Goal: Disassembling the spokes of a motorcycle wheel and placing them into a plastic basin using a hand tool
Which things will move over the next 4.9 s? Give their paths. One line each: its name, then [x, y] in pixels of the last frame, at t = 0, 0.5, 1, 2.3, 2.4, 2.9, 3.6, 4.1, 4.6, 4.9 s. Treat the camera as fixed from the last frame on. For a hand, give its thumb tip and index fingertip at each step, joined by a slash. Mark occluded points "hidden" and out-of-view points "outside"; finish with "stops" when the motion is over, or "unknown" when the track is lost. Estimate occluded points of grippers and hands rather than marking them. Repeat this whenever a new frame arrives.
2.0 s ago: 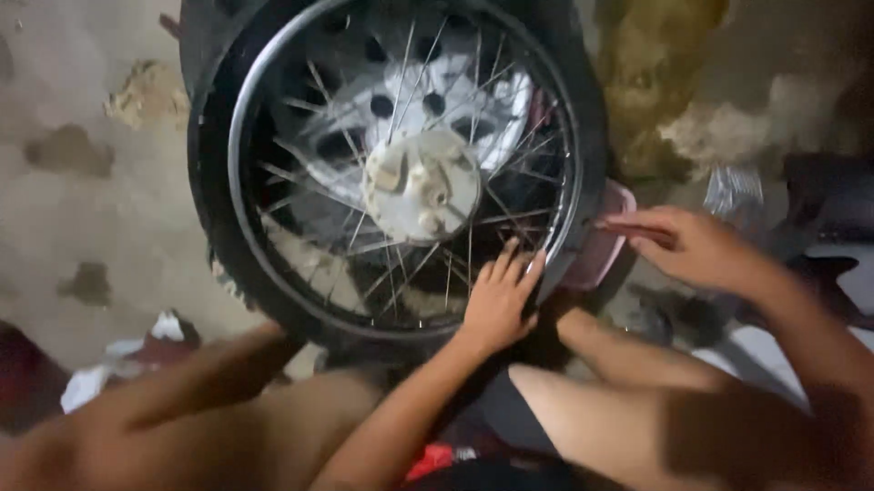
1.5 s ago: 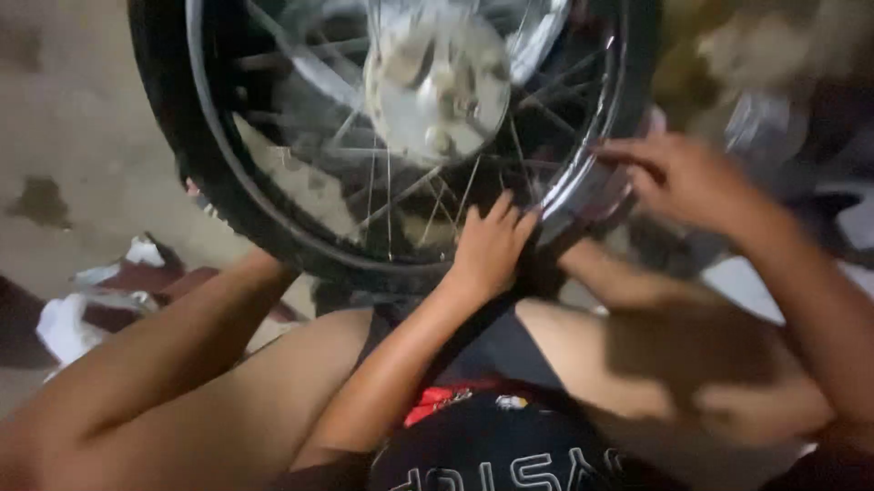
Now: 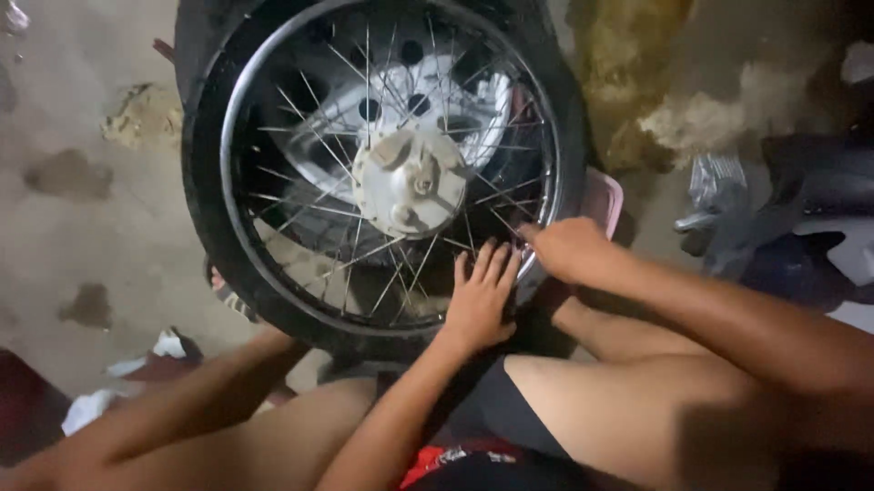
small red-handled hand tool: [520, 233] [525, 225] [527, 225] [520, 213] [519, 213] [520, 219] [513, 197] [505, 205] [509, 211] [519, 220]
left hand: [509, 328]/[518, 253] [512, 316]/[521, 247] [512, 315]/[523, 243] [522, 316]/[523, 241] [526, 318]/[523, 241] [515, 315]/[522, 240] [517, 296]/[521, 227] [515, 307]/[517, 240] [519, 311]/[518, 240] [523, 311]/[525, 243]
right hand: [536, 248]/[535, 243] [538, 243]/[544, 237] [537, 238]/[551, 235] [539, 225]/[526, 216] [538, 226]/[530, 217] [534, 231]/[527, 227] [526, 204]/[520, 199] [524, 213]/[523, 216] [520, 226]/[521, 230] [528, 230]/[526, 231]

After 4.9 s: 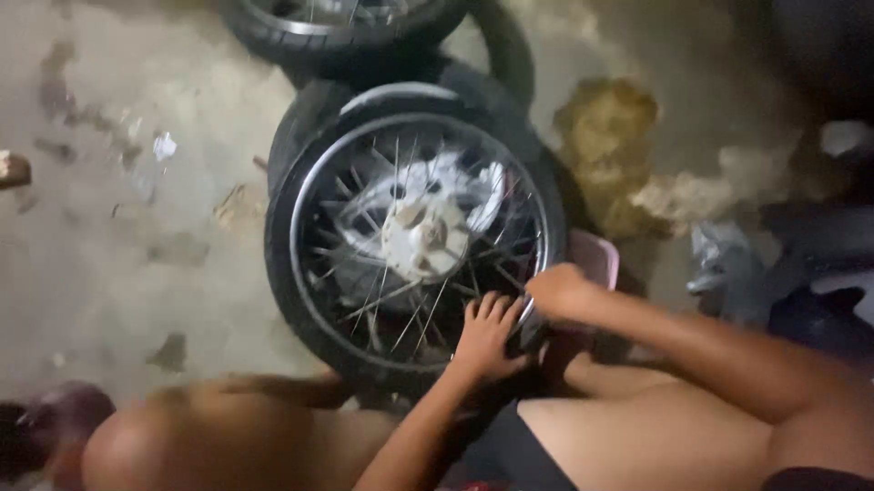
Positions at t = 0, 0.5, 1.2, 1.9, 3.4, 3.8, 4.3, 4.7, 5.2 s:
small red-handled hand tool: [526, 289] [522, 288] [519, 284] [521, 287] hidden [603, 283] [524, 300] stops
left hand: [529, 363]/[524, 300] [522, 363]/[520, 300] [518, 365]/[515, 302] [519, 367]/[518, 301] [528, 354]/[517, 306] [536, 354]/[518, 302] [511, 381]/[502, 310] stops
right hand: [534, 298]/[534, 300] [531, 290]/[527, 287] [534, 292]/[534, 295] [534, 292]/[540, 295] [585, 284]/[595, 290] [607, 286]/[604, 286] [540, 304]/[536, 304] [536, 303]/[543, 302] [541, 306]/[549, 305]

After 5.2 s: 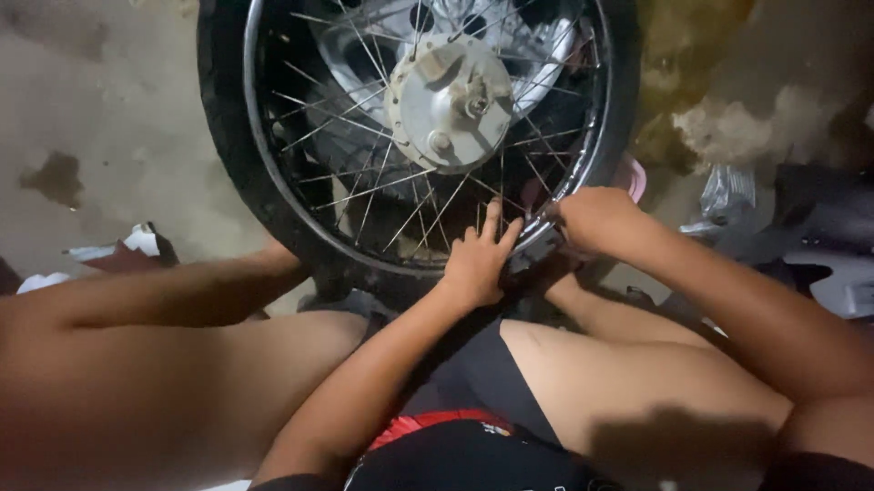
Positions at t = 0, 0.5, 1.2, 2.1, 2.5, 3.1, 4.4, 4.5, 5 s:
small red-handled hand tool: [548, 210] [545, 209] [544, 211] [536, 203] [537, 204] [531, 195] [531, 202] [528, 199] [533, 204]
left hand: [496, 296]/[517, 221] [496, 297]/[515, 225] [526, 285]/[510, 227] [523, 288]/[533, 202] stops
right hand: [562, 229]/[568, 228] [559, 224]/[551, 224] [546, 222]/[552, 221] [547, 212]/[554, 216] [549, 212]/[554, 217] [542, 206]/[548, 214] [540, 203]/[544, 209] [535, 209]/[540, 214] [539, 215]/[540, 218]

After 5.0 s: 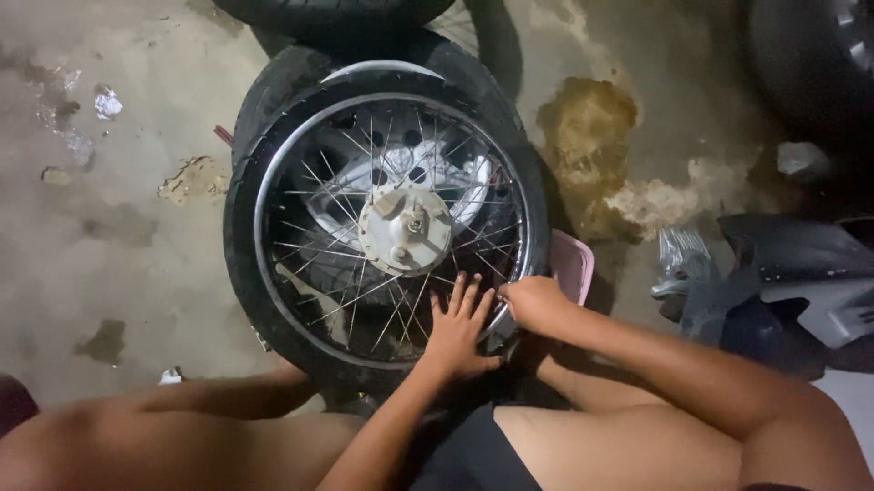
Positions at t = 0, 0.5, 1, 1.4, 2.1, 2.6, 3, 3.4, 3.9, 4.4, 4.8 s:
right hand: [507, 300]/[509, 303] [512, 290]/[508, 290] [504, 287]/[505, 295] [513, 294]/[518, 296] [514, 297]/[516, 307] [512, 299]/[515, 307] [513, 303]/[514, 312] [527, 306]/[526, 308] [524, 305]/[520, 303] [524, 301]/[515, 302] [527, 310]/[519, 300]

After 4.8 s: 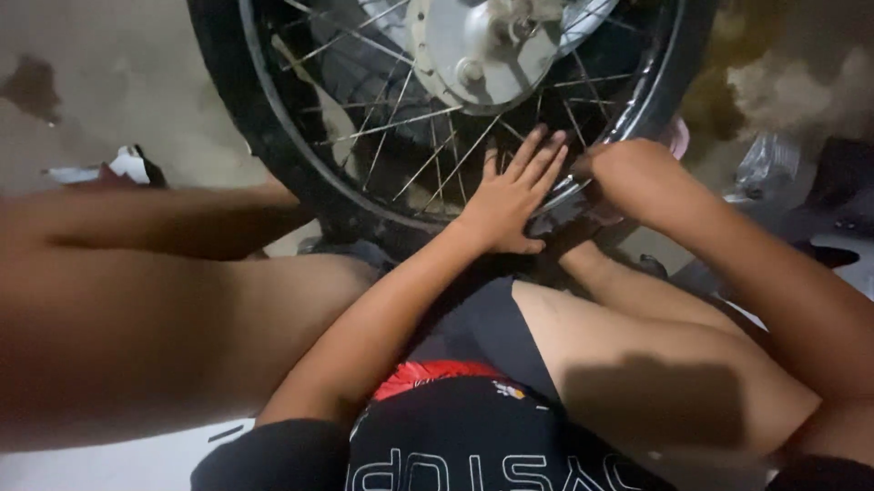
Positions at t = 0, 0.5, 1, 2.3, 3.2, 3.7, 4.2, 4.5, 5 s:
small red-handled hand tool: [578, 165] [571, 167] [578, 169] [672, 170] [563, 168] [573, 165] [575, 176] [565, 165] [568, 173]
left hand: [538, 249]/[567, 149] [537, 253]/[565, 150] [535, 251]/[563, 150] [542, 248]/[580, 166] [533, 213]/[549, 186] [530, 213]/[550, 186] [522, 225]/[549, 187] [509, 242]/[547, 185] [520, 226]/[546, 188]
right hand: [597, 199]/[591, 183] [600, 196]/[576, 182] [598, 189]/[590, 187] [682, 181]/[664, 162] [589, 196]/[578, 179] [587, 196]/[582, 190] [593, 196]/[590, 190] [588, 187]/[578, 183] [589, 192]/[581, 191]

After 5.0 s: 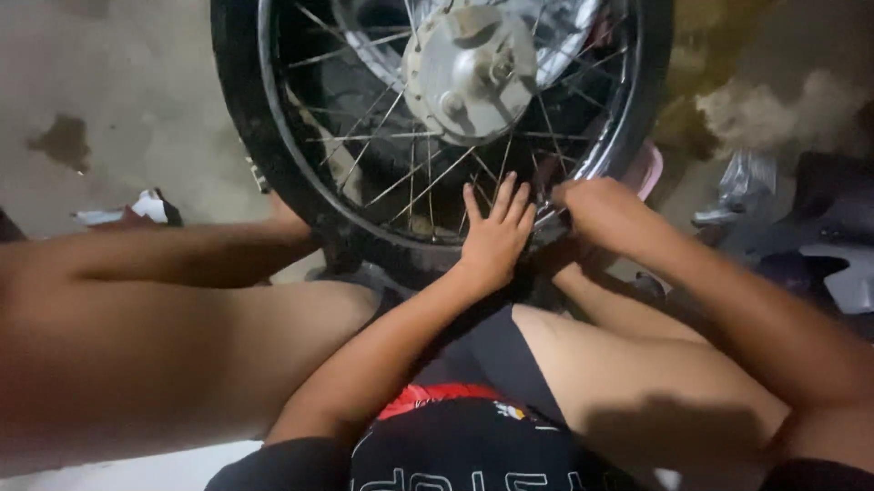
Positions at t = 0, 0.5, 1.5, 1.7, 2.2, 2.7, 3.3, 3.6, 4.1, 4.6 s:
small red-handled hand tool: [552, 194] [551, 193] [559, 198] [554, 196] [554, 197] [645, 190] [638, 192] [634, 193] [627, 194] [576, 169]
left hand: [511, 245]/[532, 209] [514, 244]/[535, 212] [501, 266]/[531, 208] [506, 253]/[532, 209] [503, 264]/[533, 208] [517, 243]/[534, 201] [517, 269]/[560, 187] [520, 269]/[562, 186] [527, 260]/[554, 194] [528, 260]/[552, 197]
right hand: [572, 210]/[565, 210] [569, 212]/[559, 207] [576, 225]/[565, 214] [572, 221]/[563, 212] [571, 222]/[566, 211] [651, 198]/[627, 195] [597, 217]/[599, 210] [605, 213]/[608, 207] [630, 205]/[611, 186] [605, 190]/[586, 189]

